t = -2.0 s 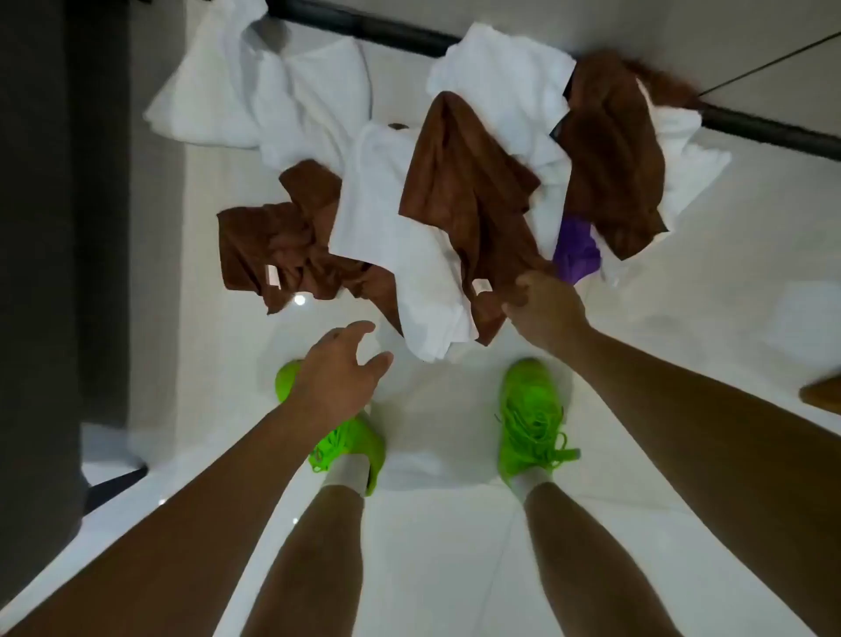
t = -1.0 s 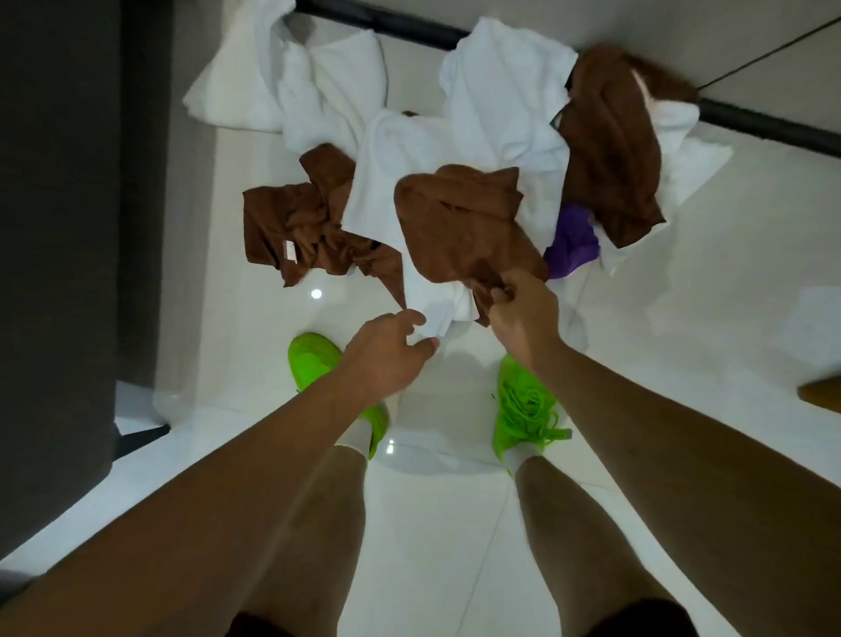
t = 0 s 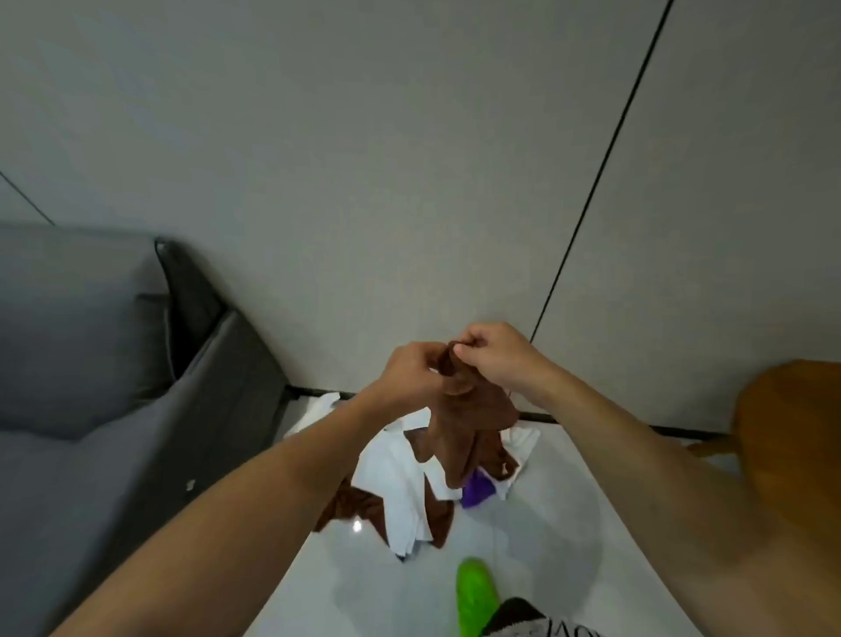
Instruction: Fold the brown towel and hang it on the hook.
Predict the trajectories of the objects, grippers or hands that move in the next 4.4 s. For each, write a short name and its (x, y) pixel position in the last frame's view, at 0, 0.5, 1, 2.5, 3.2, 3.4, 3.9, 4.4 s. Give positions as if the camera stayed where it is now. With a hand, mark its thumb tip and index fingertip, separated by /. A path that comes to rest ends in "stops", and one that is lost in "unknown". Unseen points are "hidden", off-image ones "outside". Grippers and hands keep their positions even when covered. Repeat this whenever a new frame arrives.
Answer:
brown towel: (465, 418) (565, 506) outside outside outside outside outside outside
left hand: (469, 388)/(462, 373) (663, 414)/(648, 381) outside outside outside outside outside outside
right hand: (452, 346)/(454, 357) (664, 474)/(658, 460) outside outside outside outside outside outside

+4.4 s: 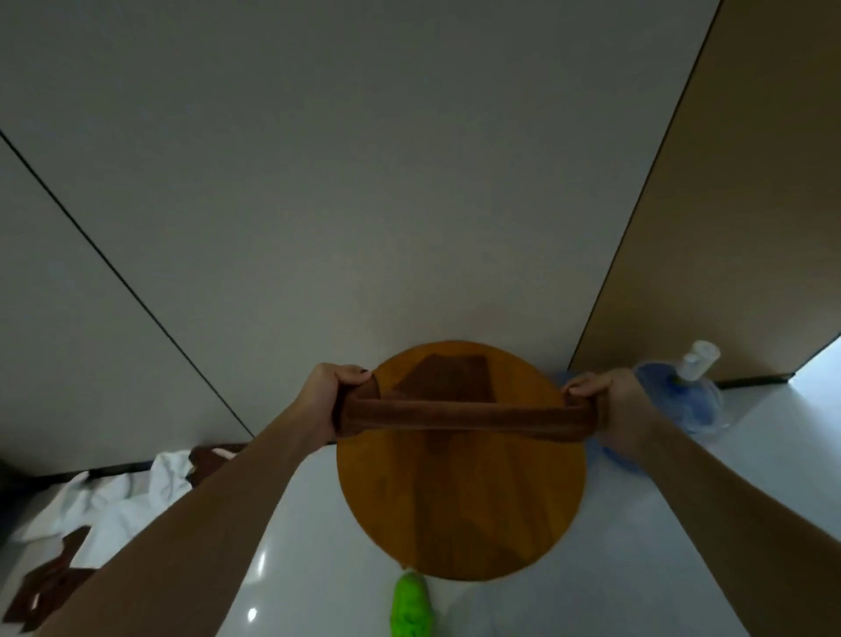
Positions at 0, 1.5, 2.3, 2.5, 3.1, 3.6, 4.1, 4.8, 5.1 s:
brown towel: (460, 407) (444, 279) (465, 447) (457, 438) (439, 429) (446, 433) (446, 434) (455, 428) (449, 424)
left hand: (368, 385)/(358, 386) (347, 219)/(348, 223) (379, 408)/(378, 414) (373, 394)/(373, 402) (382, 398)/(375, 402) (394, 402)/(395, 423) (398, 420)/(387, 411) (421, 398)/(415, 415) (412, 395)/(407, 387)
right hand: (573, 396)/(577, 387) (579, 239)/(569, 241) (549, 415)/(546, 417) (530, 391)/(533, 391) (491, 398)/(488, 400) (476, 443)/(483, 442) (454, 420)/(458, 425) (437, 406)/(441, 412) (439, 397)/(438, 401)

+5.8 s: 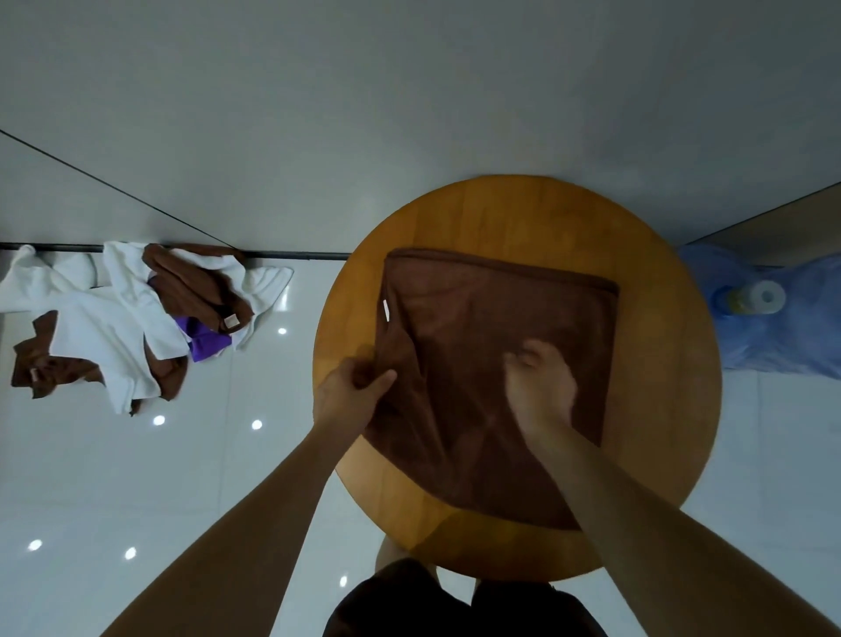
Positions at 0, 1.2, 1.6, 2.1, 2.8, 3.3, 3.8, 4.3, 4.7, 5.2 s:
brown towel: (486, 384) (479, 438) (484, 576) outside hidden hidden hidden hidden hidden hidden
left hand: (394, 366)/(373, 364) (349, 542)/(334, 538) outside outside unknown
right hand: (512, 353)/(526, 343) (596, 571)/(600, 569) (661, 620)/(661, 597) outside unknown

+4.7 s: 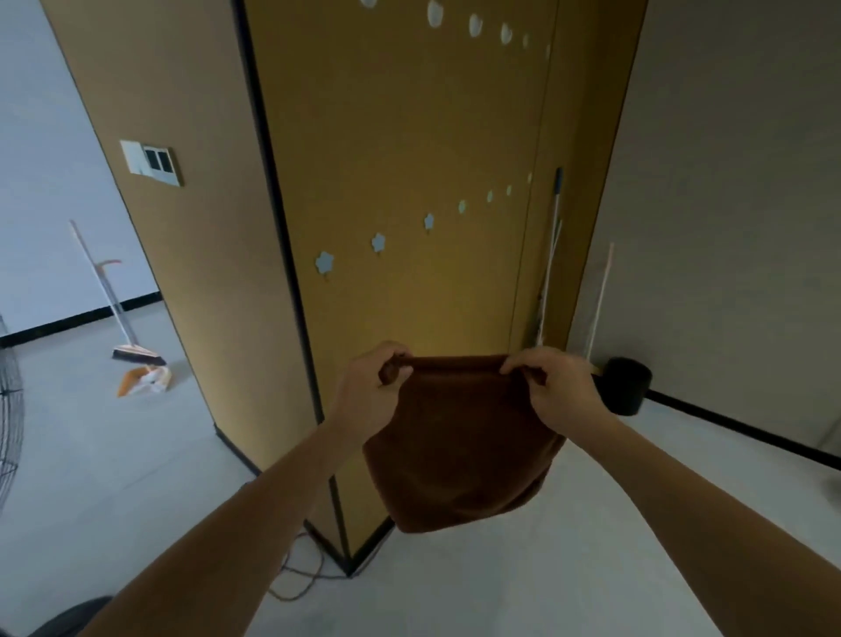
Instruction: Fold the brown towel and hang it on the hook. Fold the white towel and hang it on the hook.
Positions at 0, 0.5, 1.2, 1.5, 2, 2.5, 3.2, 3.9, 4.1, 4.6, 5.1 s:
brown towel: (460, 436) (429, 380) (387, 334) (364, 322) (357, 326) (360, 331) (357, 326) (363, 322) (363, 322) hidden hidden
left hand: (406, 370)/(409, 362) (357, 322)/(370, 311) (319, 301)/(326, 274) (318, 290)/(321, 265) (327, 307)/(325, 282) (333, 305)/(343, 310) (356, 314)/(345, 319) (340, 340)/(317, 341) (307, 382)/(277, 381) outside unknown
right hand: (534, 372)/(504, 373) (445, 305)/(413, 293) (375, 271)/(346, 257) (362, 276)/(335, 263) (351, 302)/(331, 281) (344, 299)/(335, 300) (357, 314)/(347, 331) (358, 312)/(355, 292) (327, 354)/(318, 329) outside unknown

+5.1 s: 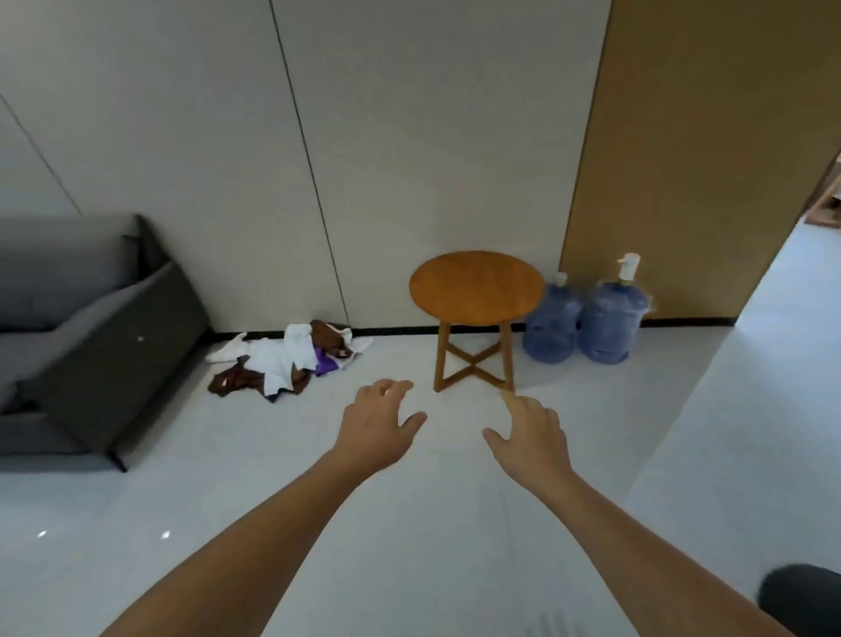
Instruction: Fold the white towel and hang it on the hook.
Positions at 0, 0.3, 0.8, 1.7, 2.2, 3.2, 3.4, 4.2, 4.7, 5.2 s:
white towel: (271, 361) (271, 361) (271, 361) (271, 361) (271, 361) (271, 361) (271, 361) (274, 369) (253, 332) (247, 271)
left hand: (423, 409)/(409, 381) (361, 360)/(345, 344) (279, 321)/(268, 311) (230, 289)/(225, 287) (246, 288)/(241, 291) (232, 330)/(229, 337) (243, 354)/(242, 360) (258, 387)/(258, 392) (253, 343)/(252, 348) (229, 244)/(225, 246)
right hand: (485, 424)/(505, 387) (420, 364)/(429, 337) (322, 318)/(329, 301) (266, 285)/(273, 278) (279, 285)/(287, 285) (263, 328)/(269, 331) (268, 350)/(275, 352) (274, 389)/(273, 387) (260, 342)/(266, 343) (236, 243)/(237, 244)

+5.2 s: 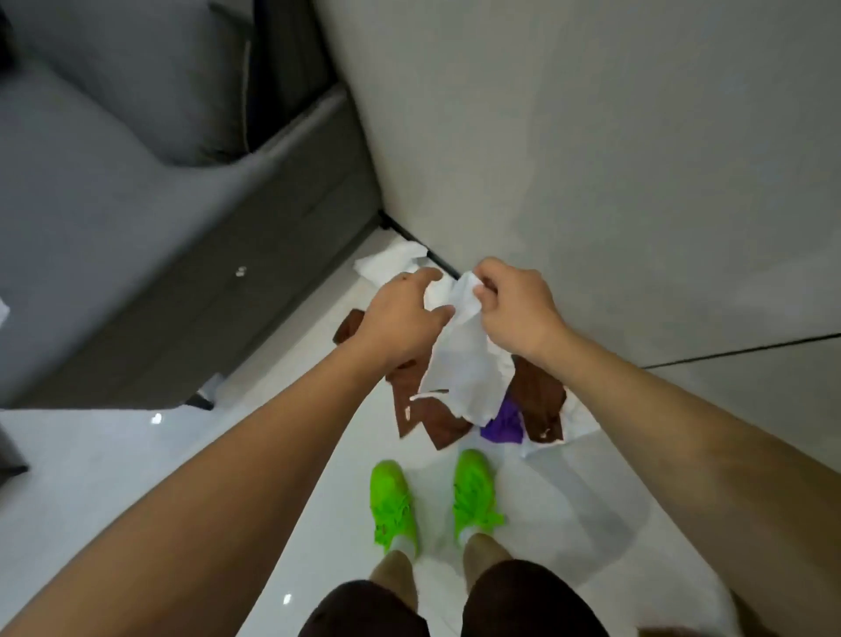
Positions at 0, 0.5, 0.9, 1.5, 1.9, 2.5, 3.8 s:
white towel: (463, 355) (574, 287) outside hidden hidden hidden hidden

